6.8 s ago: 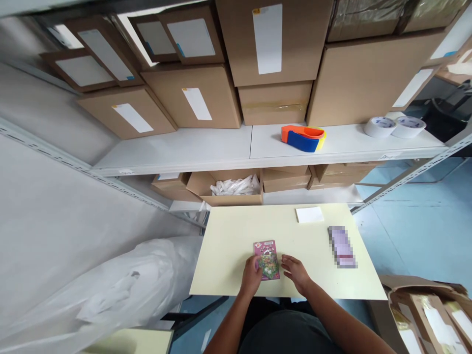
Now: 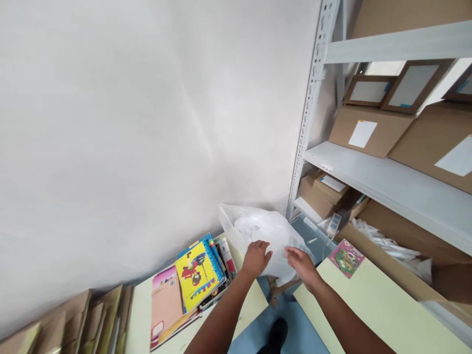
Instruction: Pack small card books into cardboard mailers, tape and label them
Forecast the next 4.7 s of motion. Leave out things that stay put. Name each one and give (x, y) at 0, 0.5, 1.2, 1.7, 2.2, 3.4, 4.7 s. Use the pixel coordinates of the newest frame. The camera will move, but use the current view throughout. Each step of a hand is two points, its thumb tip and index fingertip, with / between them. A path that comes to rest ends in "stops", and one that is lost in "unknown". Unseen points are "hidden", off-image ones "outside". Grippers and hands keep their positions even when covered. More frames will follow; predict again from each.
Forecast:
small pink and cream card book: (347, 259) (347, 259) (347, 259) (347, 259) (347, 259) (369, 274) outside
translucent wrapping sheet: hidden hidden (320, 263) (383, 352) (378, 351) (371, 343) (371, 343)
left hand: (270, 254)/(270, 248) (260, 258)/(259, 252) (306, 283)/(319, 277) outside outside (385, 275)/(371, 269) outside
right hand: (284, 253)/(283, 249) (273, 236)/(274, 236) (349, 289)/(340, 286) outside outside (405, 295)/(396, 291) outside

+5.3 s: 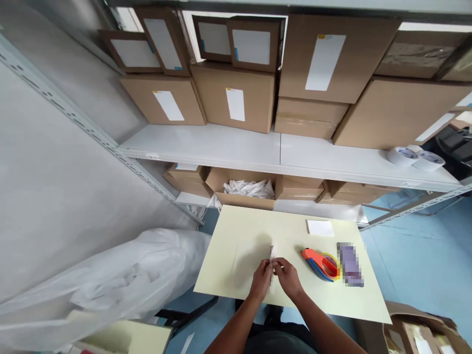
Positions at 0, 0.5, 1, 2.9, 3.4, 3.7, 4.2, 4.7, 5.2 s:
small pink and cream card book: (272, 260) (259, 261) (257, 261) (227, 224) stops
translucent wrapping sheet: (258, 262) (255, 264) (254, 265) (226, 226) stops
left hand: (270, 264)/(274, 263) (244, 265)/(244, 259) (244, 262)/(245, 261) (219, 231)/(217, 222) (247, 338)/(243, 325) outside unknown
right hand: (274, 263)/(271, 263) (264, 271)/(264, 261) (263, 261)/(265, 260) (238, 219)/(239, 218) unknown

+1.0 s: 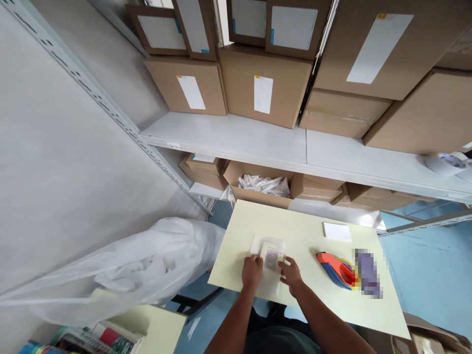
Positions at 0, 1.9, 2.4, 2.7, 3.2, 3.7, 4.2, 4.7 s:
small pink and cream card book: (271, 259) (241, 218) stops
translucent wrapping sheet: (268, 263) (240, 220) stops
left hand: (259, 259)/(259, 258) (234, 226)/(232, 216) (262, 336)/(257, 321) outside unknown
right hand: (278, 260)/(279, 259) (255, 215)/(255, 214) unknown

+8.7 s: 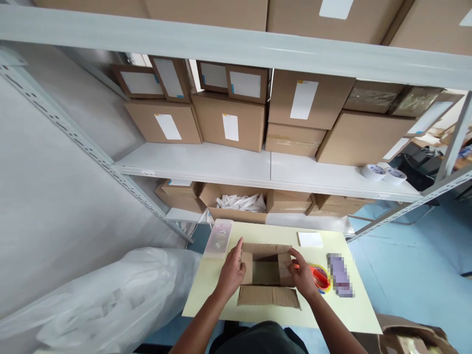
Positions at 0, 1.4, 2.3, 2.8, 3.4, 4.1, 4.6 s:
orange and blue tape dispenser: (319, 278) (319, 278) (302, 271) (277, 298) (270, 274) (267, 269) (315, 273)
left hand: (240, 263)/(242, 240) (243, 265)/(246, 250) (260, 264)/(262, 247) (245, 275)/(248, 281) (235, 264)/(238, 265) (247, 275)/(247, 255) (245, 275)/(246, 256)
right hand: (289, 262)/(289, 249) (298, 268)/(305, 256) (311, 289)/(309, 280) (289, 309)/(288, 302) (272, 271)/(279, 276) (268, 266)/(275, 268) (316, 270)/(322, 275)

